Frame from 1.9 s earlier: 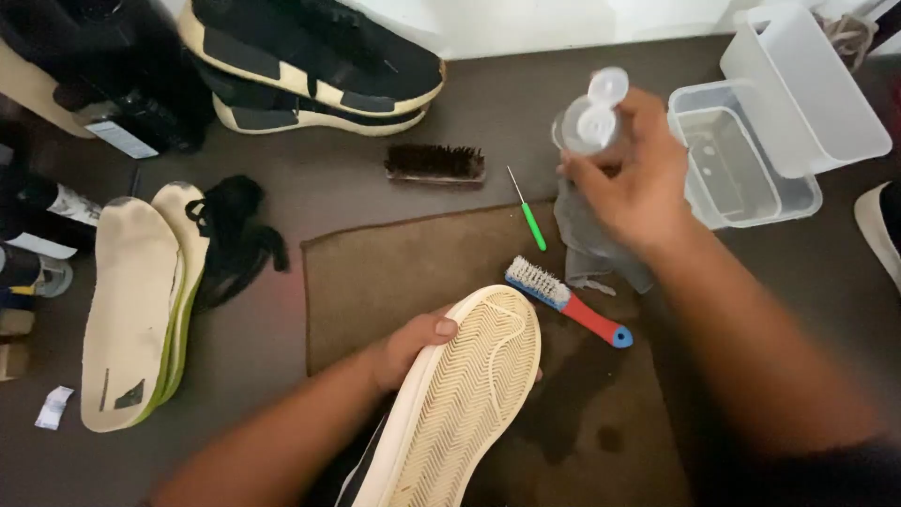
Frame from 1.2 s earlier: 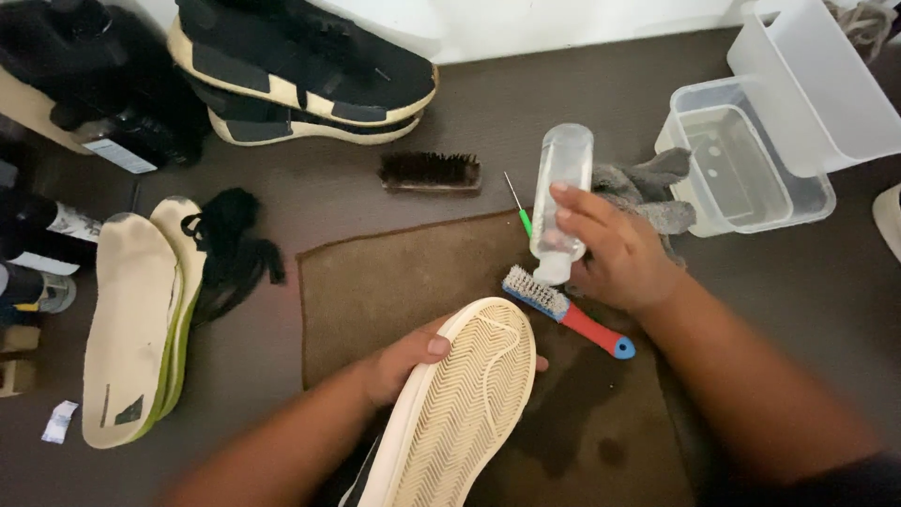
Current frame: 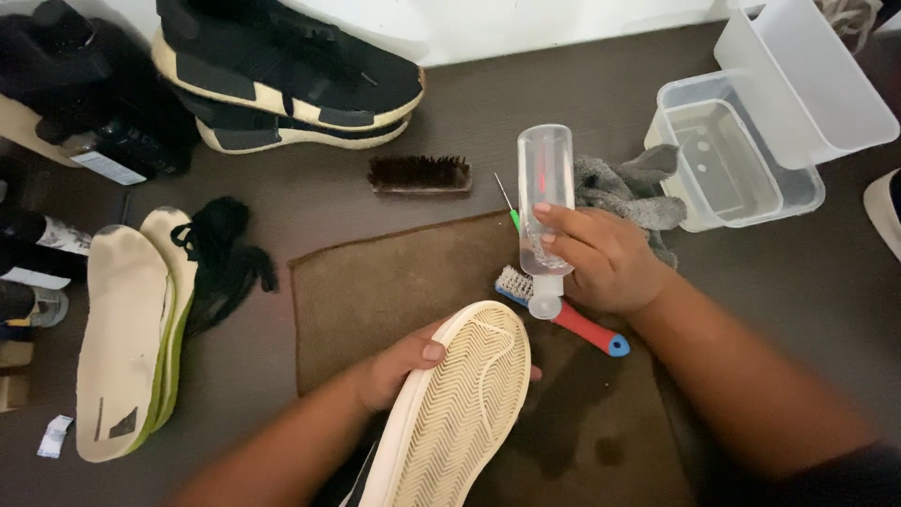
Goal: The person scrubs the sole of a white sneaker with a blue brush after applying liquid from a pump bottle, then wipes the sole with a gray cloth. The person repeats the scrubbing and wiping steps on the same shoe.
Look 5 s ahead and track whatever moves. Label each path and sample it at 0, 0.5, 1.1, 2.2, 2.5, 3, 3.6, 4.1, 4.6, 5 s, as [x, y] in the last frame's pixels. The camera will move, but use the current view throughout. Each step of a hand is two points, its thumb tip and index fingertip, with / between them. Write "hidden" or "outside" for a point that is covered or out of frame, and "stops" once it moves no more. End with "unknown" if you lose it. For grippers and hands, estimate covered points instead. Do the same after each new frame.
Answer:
clear flip-cap bottle: [546, 204] [544, 200] [546, 196] [549, 192] [549, 193] [547, 193] [552, 152] [553, 137] stops
left hand: [452, 356]/[518, 328] [451, 355]/[522, 317] [448, 356]/[519, 320] [453, 357]/[518, 319] [447, 354]/[520, 323] [451, 356]/[521, 321] [449, 354]/[520, 346] [446, 358]/[513, 339] [448, 357]/[519, 352] [446, 355]/[514, 339]
right hand: [533, 260]/[550, 242] [547, 244]/[530, 234] [550, 246]/[517, 229] [545, 245]/[509, 229] [539, 246]/[507, 232] [540, 241]/[510, 223] [550, 185]/[573, 121] [547, 159]/[580, 85] [587, 184]/[609, 148] [571, 357]/[597, 334]

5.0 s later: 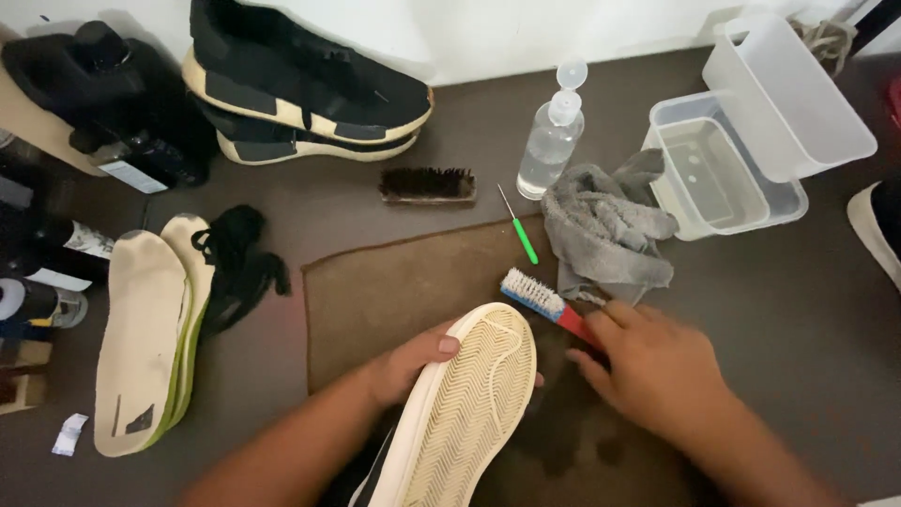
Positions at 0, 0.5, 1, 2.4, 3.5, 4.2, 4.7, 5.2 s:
sneaker with white sole: [456, 410] [463, 411] [463, 407] [472, 396] stops
blue and red scrub brush: [565, 313] [568, 313] [749, 232] [760, 207] [751, 205] stops
right hand: [573, 358]/[598, 336] [591, 339]/[589, 317] [765, 257]/[765, 246] [759, 243]/[766, 209] [759, 238]/[763, 209] [759, 235]/[758, 208] [759, 235]/[759, 206] [759, 228]/[750, 206]

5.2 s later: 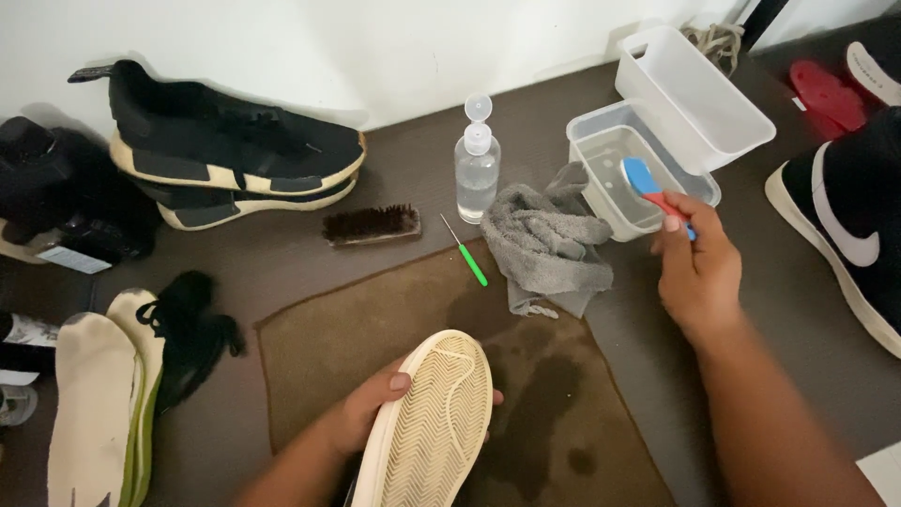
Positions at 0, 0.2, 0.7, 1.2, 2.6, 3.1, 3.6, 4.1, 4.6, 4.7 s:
right hand: [674, 219]/[664, 199] [673, 221]/[667, 198] [674, 222]/[669, 198] [674, 228]/[692, 189] [667, 246]/[686, 245] [658, 250]/[677, 247] [654, 252]/[673, 252] stops

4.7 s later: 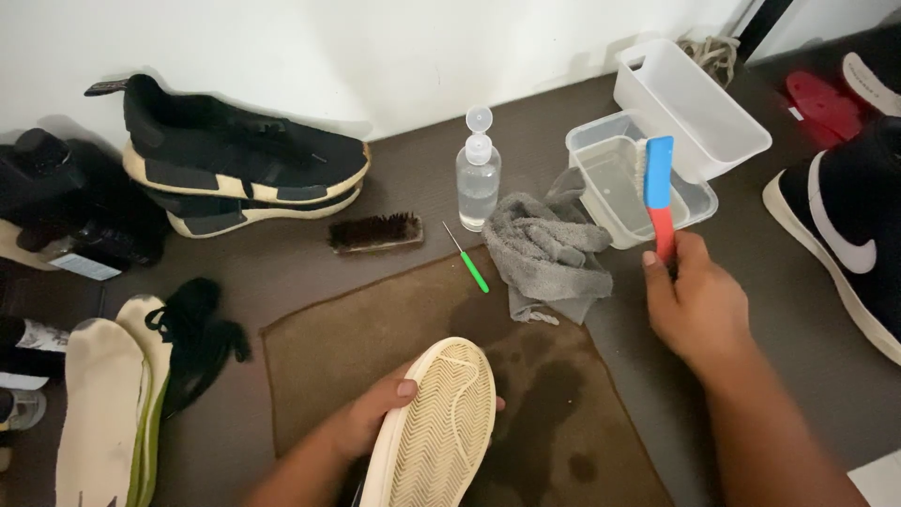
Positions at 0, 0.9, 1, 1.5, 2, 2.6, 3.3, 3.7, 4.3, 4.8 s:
blue and red scrub brush: [660, 210] [660, 205] [660, 206] [665, 208] [680, 204] [668, 205] stops

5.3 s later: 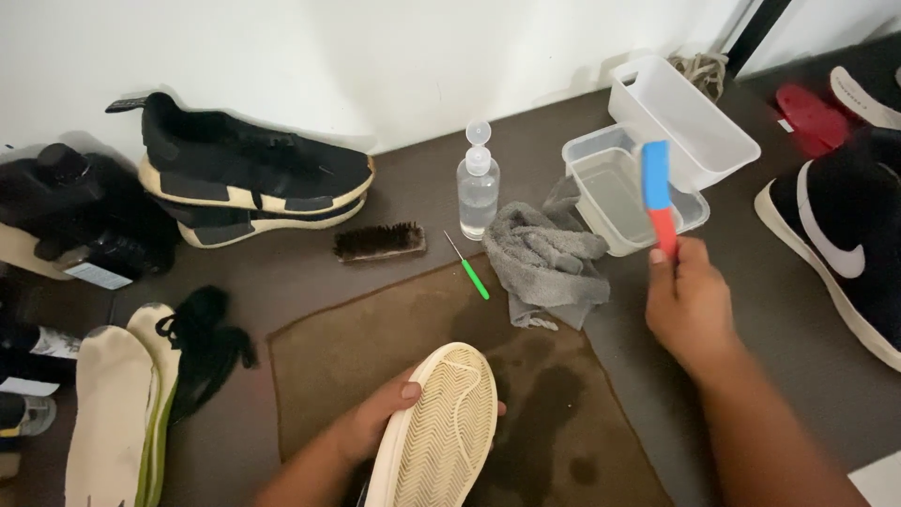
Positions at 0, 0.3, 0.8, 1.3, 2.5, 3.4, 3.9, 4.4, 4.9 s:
blue and red scrub brush: [659, 210] [661, 209] [666, 209] [677, 204] [711, 206] [656, 209] [710, 196] [705, 196] [700, 202]
right hand: [659, 256]/[670, 265] [661, 257]/[670, 261] [663, 259]/[675, 266] [673, 254]/[672, 257] [708, 252]/[709, 272] [669, 242]/[686, 262] [704, 239]/[710, 266] [704, 240]/[708, 267] [703, 242]/[696, 266]

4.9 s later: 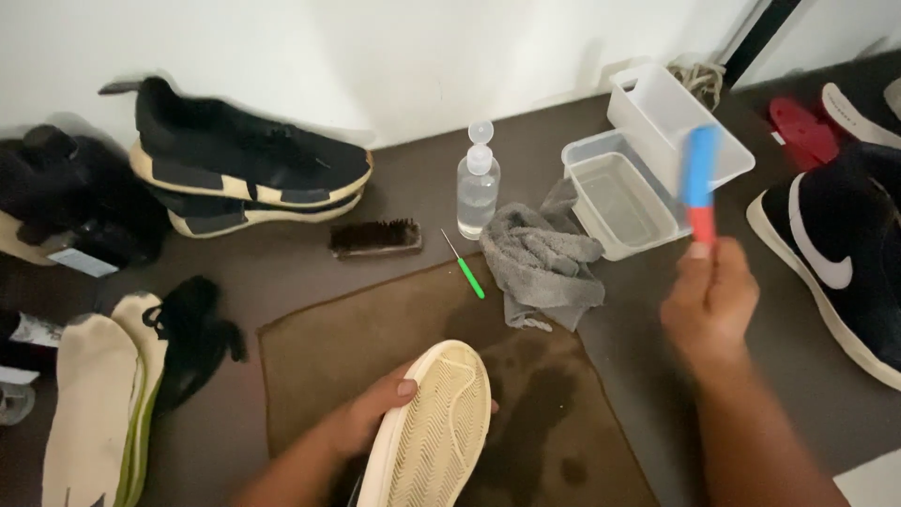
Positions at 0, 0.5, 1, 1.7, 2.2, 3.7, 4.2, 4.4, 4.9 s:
sneaker with white sole: [427, 432] [427, 432] [427, 434] [428, 436] [418, 462] [421, 449] stops
blue and red scrub brush: [698, 208] [696, 210] [700, 213] [666, 218] [541, 341] [469, 332] [474, 348] [468, 379] [467, 377]
left hand: [415, 388]/[479, 380] [416, 388]/[475, 374] [415, 388]/[479, 381] [417, 387]/[477, 381] [436, 378]/[463, 336] [431, 337]/[458, 333] [433, 347]/[457, 325] [431, 348]/[451, 328] [436, 354]/[455, 326]
right hand: [700, 248]/[692, 271] [700, 245]/[692, 274] [708, 250]/[691, 278] [678, 249]/[674, 280] [564, 360]/[538, 349] [447, 305]/[474, 309] [443, 323]/[472, 325] [433, 351]/[463, 351] [433, 346]/[464, 352]

